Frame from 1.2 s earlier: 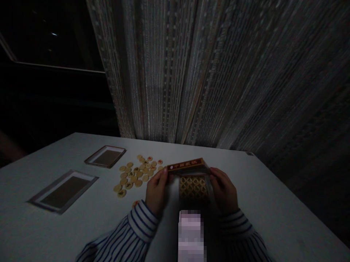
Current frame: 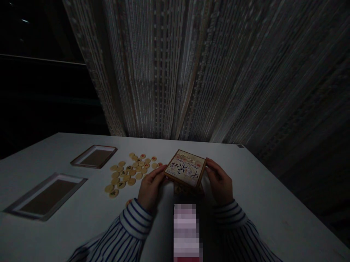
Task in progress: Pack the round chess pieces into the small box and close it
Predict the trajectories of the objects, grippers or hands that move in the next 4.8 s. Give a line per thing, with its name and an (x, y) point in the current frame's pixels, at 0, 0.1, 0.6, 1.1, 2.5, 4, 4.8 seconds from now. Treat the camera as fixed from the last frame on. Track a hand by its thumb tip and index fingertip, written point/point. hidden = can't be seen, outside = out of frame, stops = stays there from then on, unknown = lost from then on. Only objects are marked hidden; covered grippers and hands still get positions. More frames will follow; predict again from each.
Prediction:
printed Chinese chess box lid: (186, 169) (186, 169) (189, 168) (188, 169) (187, 158) (186, 168) (186, 161)
left hand: (165, 171)/(167, 166) (167, 173)/(168, 167) (171, 175)/(169, 167) (171, 174)/(167, 166) (178, 180)/(172, 168) (167, 171)/(166, 165) (170, 175)/(160, 158)

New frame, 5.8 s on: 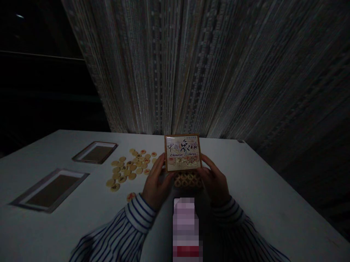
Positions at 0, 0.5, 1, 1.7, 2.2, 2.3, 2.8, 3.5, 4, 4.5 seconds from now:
printed Chinese chess box lid: (183, 153) (182, 153) (182, 154) (187, 159) (188, 162) (188, 163) (188, 166) (187, 168) (188, 169) (188, 171)
left hand: (172, 173)/(165, 154) (170, 172)/(163, 154) (172, 174)/(165, 155) (176, 177)/(172, 158) (177, 179)/(174, 162) (177, 180)/(175, 163) (178, 181)/(176, 166) (179, 182)/(177, 168) (179, 182)/(178, 169) (179, 184)/(177, 171)
right hand: (198, 169)/(199, 156) (195, 174)/(198, 155) (196, 175)/(198, 158) (202, 180)/(201, 165) (202, 182)/(201, 167) (202, 182)/(201, 167) (201, 182)/(198, 169) (200, 182)/(197, 171) (201, 183)/(197, 172) (201, 185)/(197, 174)

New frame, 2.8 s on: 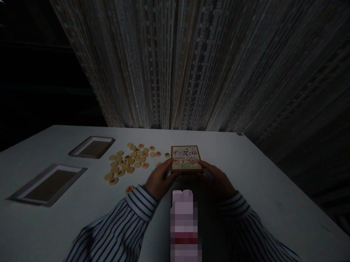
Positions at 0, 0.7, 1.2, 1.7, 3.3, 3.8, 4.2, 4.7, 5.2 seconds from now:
printed Chinese chess box lid: (186, 159) (186, 161) (186, 162) (186, 164) (186, 166) stops
left hand: (176, 173)/(174, 159) (177, 174)/(176, 161) (177, 175)/(176, 162) (177, 177)/(176, 164) (177, 178)/(177, 166) (177, 179)/(178, 168) (178, 184)/(178, 167) (180, 196)/(178, 166) (177, 178)/(177, 167)
right hand: (199, 174)/(197, 162) (198, 175)/(195, 163) (199, 175)/(195, 164) (199, 178)/(195, 167) (198, 176)/(192, 169) (198, 178)/(192, 170) unknown

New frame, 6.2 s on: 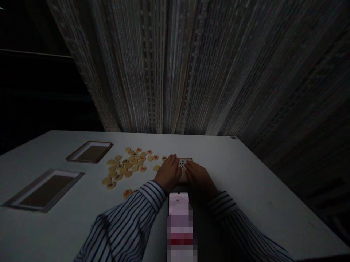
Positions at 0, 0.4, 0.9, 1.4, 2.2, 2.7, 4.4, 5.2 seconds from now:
right hand: (187, 172)/(183, 165) (184, 167)/(178, 159) (187, 167)/(184, 158) (190, 166)/(189, 157) (194, 170)/(191, 168) (193, 170)/(190, 169) (194, 165)/(192, 163) (197, 163)/(195, 160)

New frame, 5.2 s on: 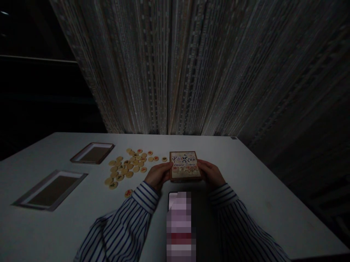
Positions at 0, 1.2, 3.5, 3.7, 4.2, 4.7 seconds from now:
printed Chinese chess box lid: (185, 166) (197, 159) (222, 153) stops
left hand: (173, 164)/(177, 163) (185, 158)/(186, 158) (216, 152)/(211, 155) (214, 153)/(209, 153) (214, 151)/(210, 147) (221, 162)/(213, 148)
right hand: (196, 164)/(195, 161) (209, 159)/(208, 159) (227, 151)/(227, 151) (228, 151)/(227, 153) (232, 150)/(230, 150) (228, 154)/(224, 150)

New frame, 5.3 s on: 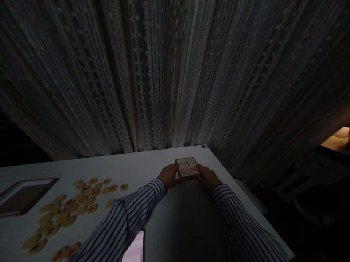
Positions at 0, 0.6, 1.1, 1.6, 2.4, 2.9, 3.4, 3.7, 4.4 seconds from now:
left hand: (184, 181)/(181, 165) (183, 181)/(180, 165) (169, 182)/(170, 179) (152, 186)/(152, 188) (111, 242)/(120, 232) (113, 249)/(124, 237) (106, 248)/(117, 239) (99, 261)/(110, 252) outside
right hand: (196, 177)/(195, 166) (195, 176)/(195, 166) (197, 178)/(197, 167) (185, 183)/(184, 176) (146, 236)/(143, 224) (143, 240)/(140, 230) (144, 240)/(142, 229) (145, 238)/(145, 226) (115, 237)/(121, 226)

